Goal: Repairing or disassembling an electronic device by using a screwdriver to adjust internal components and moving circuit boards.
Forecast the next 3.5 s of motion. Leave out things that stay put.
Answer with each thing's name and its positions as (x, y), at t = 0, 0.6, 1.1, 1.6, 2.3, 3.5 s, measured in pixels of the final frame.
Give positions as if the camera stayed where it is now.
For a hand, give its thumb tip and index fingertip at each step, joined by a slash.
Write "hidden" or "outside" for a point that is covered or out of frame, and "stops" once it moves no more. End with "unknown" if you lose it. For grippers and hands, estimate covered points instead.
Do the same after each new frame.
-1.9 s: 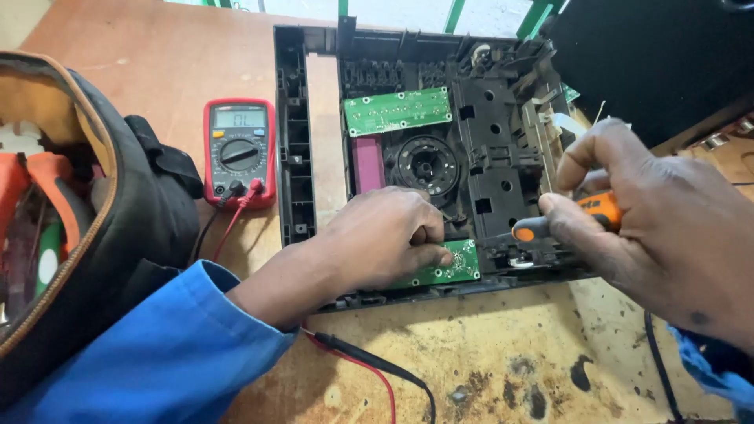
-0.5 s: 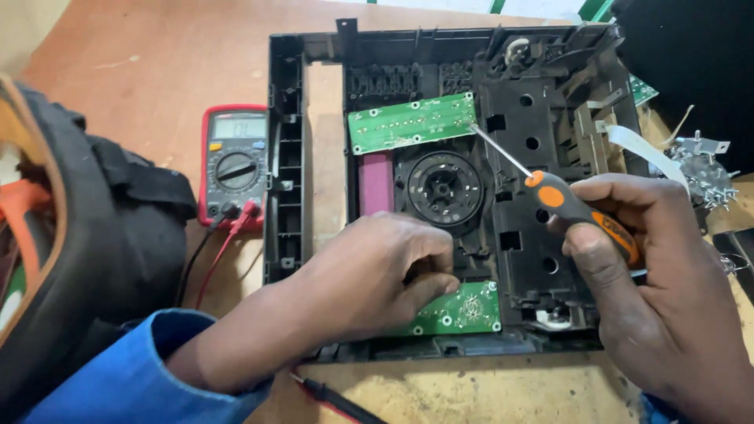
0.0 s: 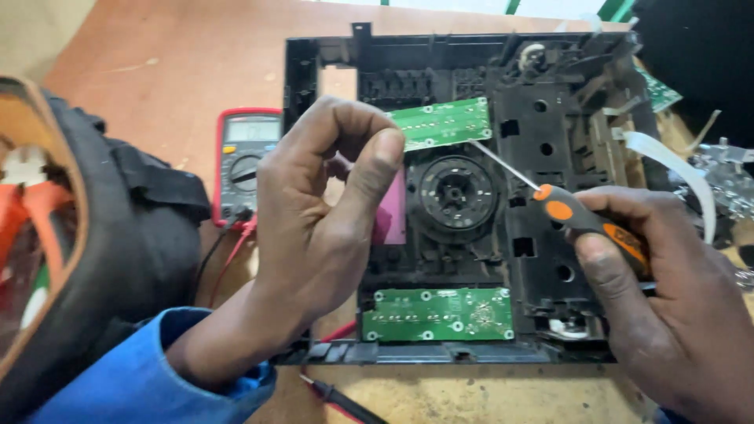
orange and grey screwdriver: (563, 208) (668, 168) outside outside outside (578, 226)
left hand: (394, 137)/(394, 155) (386, 155)/(412, 144) (401, 194)/(433, 191) (435, 226)/(458, 218) (434, 238)/(470, 241) (486, 297)/(492, 268)
right hand: (587, 242)/(589, 199) (700, 211)/(687, 171) outside outside (741, 207)/outside (506, 263)/(539, 260)

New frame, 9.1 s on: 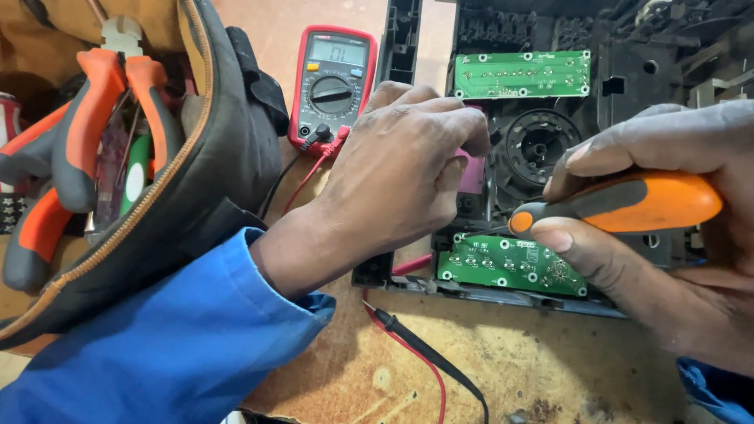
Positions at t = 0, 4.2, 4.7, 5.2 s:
left hand: (445, 167)/(470, 160) (447, 158)/(483, 146) stops

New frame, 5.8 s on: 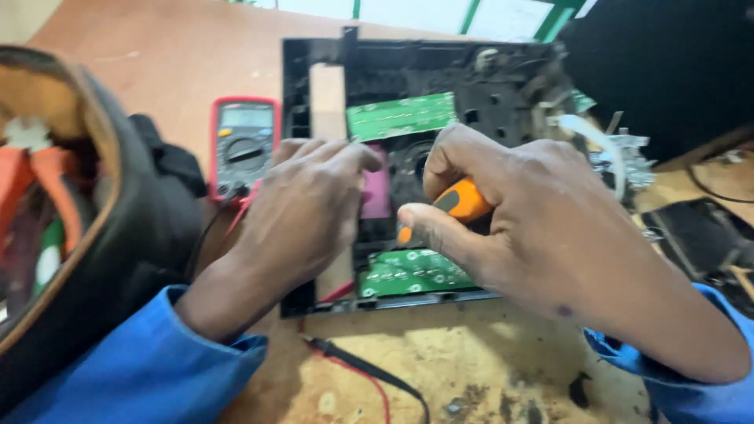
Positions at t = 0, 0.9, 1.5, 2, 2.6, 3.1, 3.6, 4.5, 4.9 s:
orange and grey screwdriver: (445, 206) (699, 157) (677, 168) (674, 169) (719, 148) (620, 149) (462, 159) (465, 161) (462, 165)
small metal screw: hidden hidden hidden hidden hidden (538, 177) (408, 193) hidden hidden
left hand: (355, 187)/(382, 173) (352, 162)/(373, 140) (361, 172)/(382, 153) (365, 177)/(381, 154) (385, 170)/(398, 144) (388, 197)/(407, 181) (405, 199)/(387, 190) (402, 205)/(397, 201) (387, 195)/(379, 199)
right hand: (408, 224)/(446, 204) (662, 168)/(663, 168) (645, 184)/(647, 176) (638, 178)/(650, 175) (670, 144)/(707, 146) (547, 162)/(571, 169) (424, 181)/(440, 179) (430, 193)/(443, 174) (446, 186)/(444, 170)

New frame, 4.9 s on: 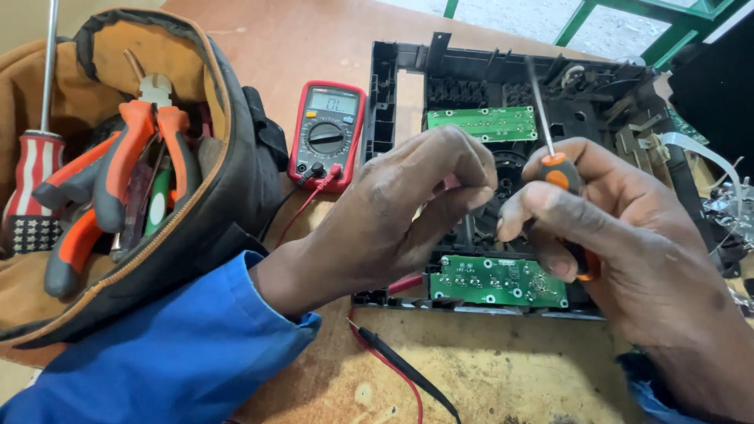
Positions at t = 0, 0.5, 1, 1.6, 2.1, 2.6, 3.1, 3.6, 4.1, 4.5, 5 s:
orange and grey screwdriver: (557, 177) (588, 188) (594, 200) (594, 205) (592, 207) (597, 213) (596, 217) (594, 222) (594, 222) (592, 261) (568, 291)
small metal screw: hidden (476, 177) (476, 181) (474, 186) (472, 191) (472, 197) (466, 207) (465, 216) (463, 212) hidden hidden
left hand: (479, 192)/(470, 195) (480, 189)/(474, 167) (480, 188)/(471, 171) (479, 195)/(472, 176) (475, 198)/(474, 180) (466, 199)/(480, 174) (460, 204)/(482, 165) (452, 204)/(490, 167) (447, 221)/(490, 160) (417, 190)/(455, 154) (418, 192)/(465, 174)
right hand: (535, 195)/(533, 178) (579, 209)/(606, 175) (600, 212)/(618, 181) (602, 217)/(607, 176) (596, 220)/(610, 189) (600, 231)/(627, 190) (601, 237)/(653, 190) (590, 235)/(640, 194) (598, 240)/(651, 192) (611, 285)/(657, 217) (568, 316)/(597, 247)

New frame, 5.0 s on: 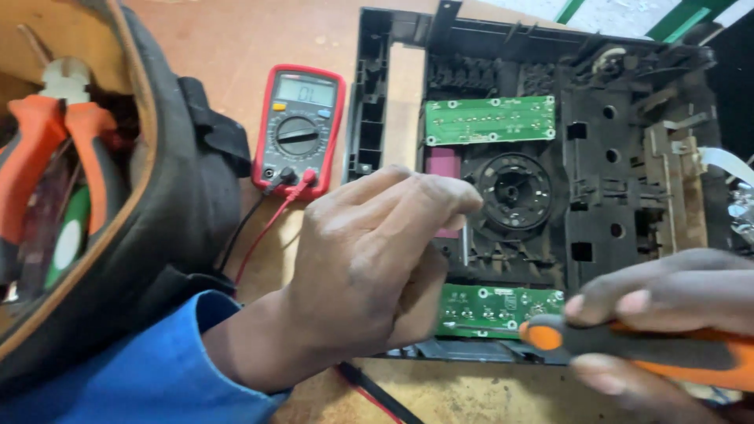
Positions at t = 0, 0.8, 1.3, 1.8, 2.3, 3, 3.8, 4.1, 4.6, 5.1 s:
orange and grey screwdriver: (589, 340) hidden hidden (490, 371) (494, 378) (500, 389) (525, 409) (524, 383) (539, 392) (513, 380)
left hand: (410, 231)/(473, 211) (406, 247)/(465, 227) (407, 243)/(470, 226) (423, 246)/(483, 222) (502, 292)/(487, 253) (456, 294)/(472, 273) (460, 291)/(516, 267) (492, 265)/(532, 249) (473, 279)/(481, 268) (490, 296)/(492, 269)

